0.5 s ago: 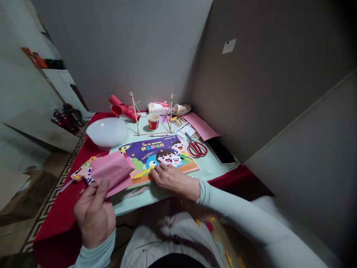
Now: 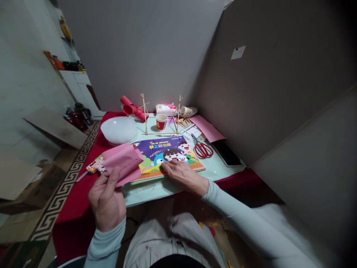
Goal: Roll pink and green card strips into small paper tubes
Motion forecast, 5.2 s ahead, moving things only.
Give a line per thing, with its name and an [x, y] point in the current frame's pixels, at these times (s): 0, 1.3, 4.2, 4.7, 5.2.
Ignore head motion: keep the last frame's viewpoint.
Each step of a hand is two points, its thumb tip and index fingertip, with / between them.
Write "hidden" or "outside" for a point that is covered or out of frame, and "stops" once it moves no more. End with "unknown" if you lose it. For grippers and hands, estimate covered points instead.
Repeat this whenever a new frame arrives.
pink paper tube: [124, 163] [147, 151] [168, 160] [176, 164] [173, 165]
pink card square: [116, 155] [140, 144] [161, 148] [169, 150] [165, 151]
plastic-wrapped pack of colored paper: [165, 156] [198, 101] [217, 208] [209, 211] [212, 209]
left hand: [119, 166]/[116, 170] [143, 154]/[142, 157] [161, 165]/[160, 161] [164, 169]/[165, 165] [160, 171]/[162, 165]
right hand: [167, 171]/[165, 173] [219, 115]/[215, 109] [241, 195]/[238, 192] [234, 199]/[226, 192] [236, 198]/[227, 192]

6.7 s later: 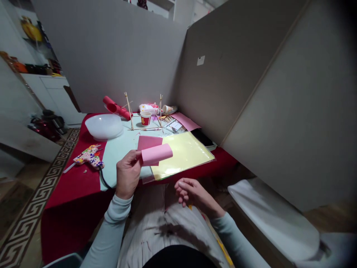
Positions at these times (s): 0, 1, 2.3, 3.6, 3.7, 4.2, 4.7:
pink paper tube: [157, 154] [156, 148] hidden [146, 128] stops
pink card square: [150, 144] [153, 161] [137, 155] [139, 154] [143, 154] [151, 166] [153, 173]
left hand: [146, 157]/[148, 154] [151, 156]/[148, 151] [135, 155]/[132, 155] [135, 153]/[121, 145] [139, 154]/[122, 144] [144, 163]/[141, 168] [147, 167]/[145, 169]
right hand: [180, 177]/[178, 180] [158, 152]/[155, 141] unknown

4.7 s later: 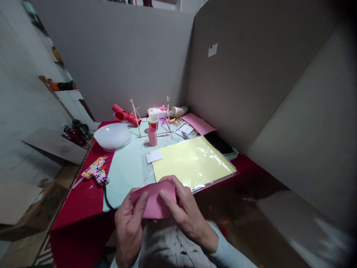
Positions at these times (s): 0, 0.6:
right hand: [160, 191]/[159, 188] [161, 191]/[159, 197]

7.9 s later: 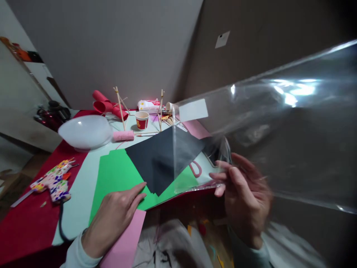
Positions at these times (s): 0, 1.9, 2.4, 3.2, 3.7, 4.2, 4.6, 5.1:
pink card square: [126, 240] [149, 231] [155, 226] [154, 229] [149, 228] [141, 221] [134, 214] [139, 190]
black card sheets: [162, 158] [162, 158] [162, 158] [162, 158] [154, 162] [151, 167] [143, 171] [147, 170]
green card sheets: [120, 179] [120, 179] [120, 179] [120, 179] [120, 179] [120, 179] [151, 197] [153, 200]
left hand: [146, 194]/[148, 185] [156, 206]/[161, 188] [162, 199]/[165, 188] [161, 192]/[158, 183] [146, 210]/[153, 193] [148, 206]/[153, 185] [139, 193]/[138, 177] [133, 154]/[133, 149]

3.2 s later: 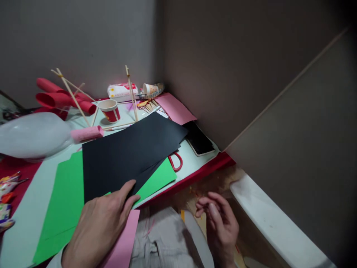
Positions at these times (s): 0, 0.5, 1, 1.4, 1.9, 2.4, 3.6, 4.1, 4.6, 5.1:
pink paper tube: [87, 134] [87, 134] [87, 134] [87, 134] [87, 134] [87, 134] [86, 118] [109, 151] [102, 157] [109, 153]
pink card square: [124, 240] [122, 237] [106, 236] [88, 236] [75, 216] [95, 148] [70, 160] [89, 149] [87, 146] [63, 150]
black card sheets: [129, 156] [130, 158] [128, 164] [112, 173] [108, 177] stops
green card sheets: [67, 201] [67, 201] [67, 201] [116, 210] [115, 207] stops
left hand: [132, 196]/[132, 184] [119, 216]/[127, 195] [119, 213]/[121, 190] [97, 207]/[98, 186] [66, 166]/[72, 157] [88, 148]/[88, 137] [62, 158]/[52, 143] [100, 157]/[103, 144] [108, 155]/[105, 150] [82, 151]/[75, 143]
right hand: [214, 202]/[212, 193] [174, 128]/[175, 125] [163, 134]/[164, 125] [155, 149]/[156, 141] [82, 208]/[91, 184] [101, 152]/[98, 147] [80, 128]/[78, 116] [100, 167]/[100, 147] [106, 168]/[97, 156] [106, 166]/[105, 153]

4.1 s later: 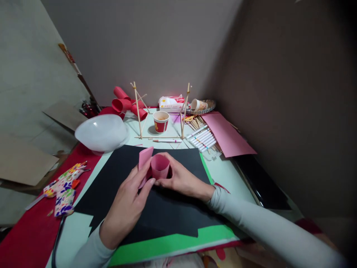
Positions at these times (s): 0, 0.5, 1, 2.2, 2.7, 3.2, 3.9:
pink paper tube: [160, 168] [153, 173] [159, 169] [164, 170] stops
pink card square: [145, 162] [144, 158] [127, 158] [113, 163] [113, 165] [120, 168] [121, 169]
red paper cup: [161, 121] [161, 121] [161, 121] [161, 121] [161, 121] [159, 121] [183, 159]
left hand: [154, 175]/[156, 158] [160, 174]/[156, 165] [142, 165]/[134, 151] [122, 165]/[119, 155] [118, 164]/[114, 152] [121, 165]/[119, 155] [127, 168]/[124, 156]
right hand: [151, 186]/[152, 161] [155, 187]/[150, 171] [154, 184]/[155, 169] [154, 185]/[155, 152] [167, 150]/[164, 133] [165, 123]/[163, 125] [194, 165]/[196, 173]

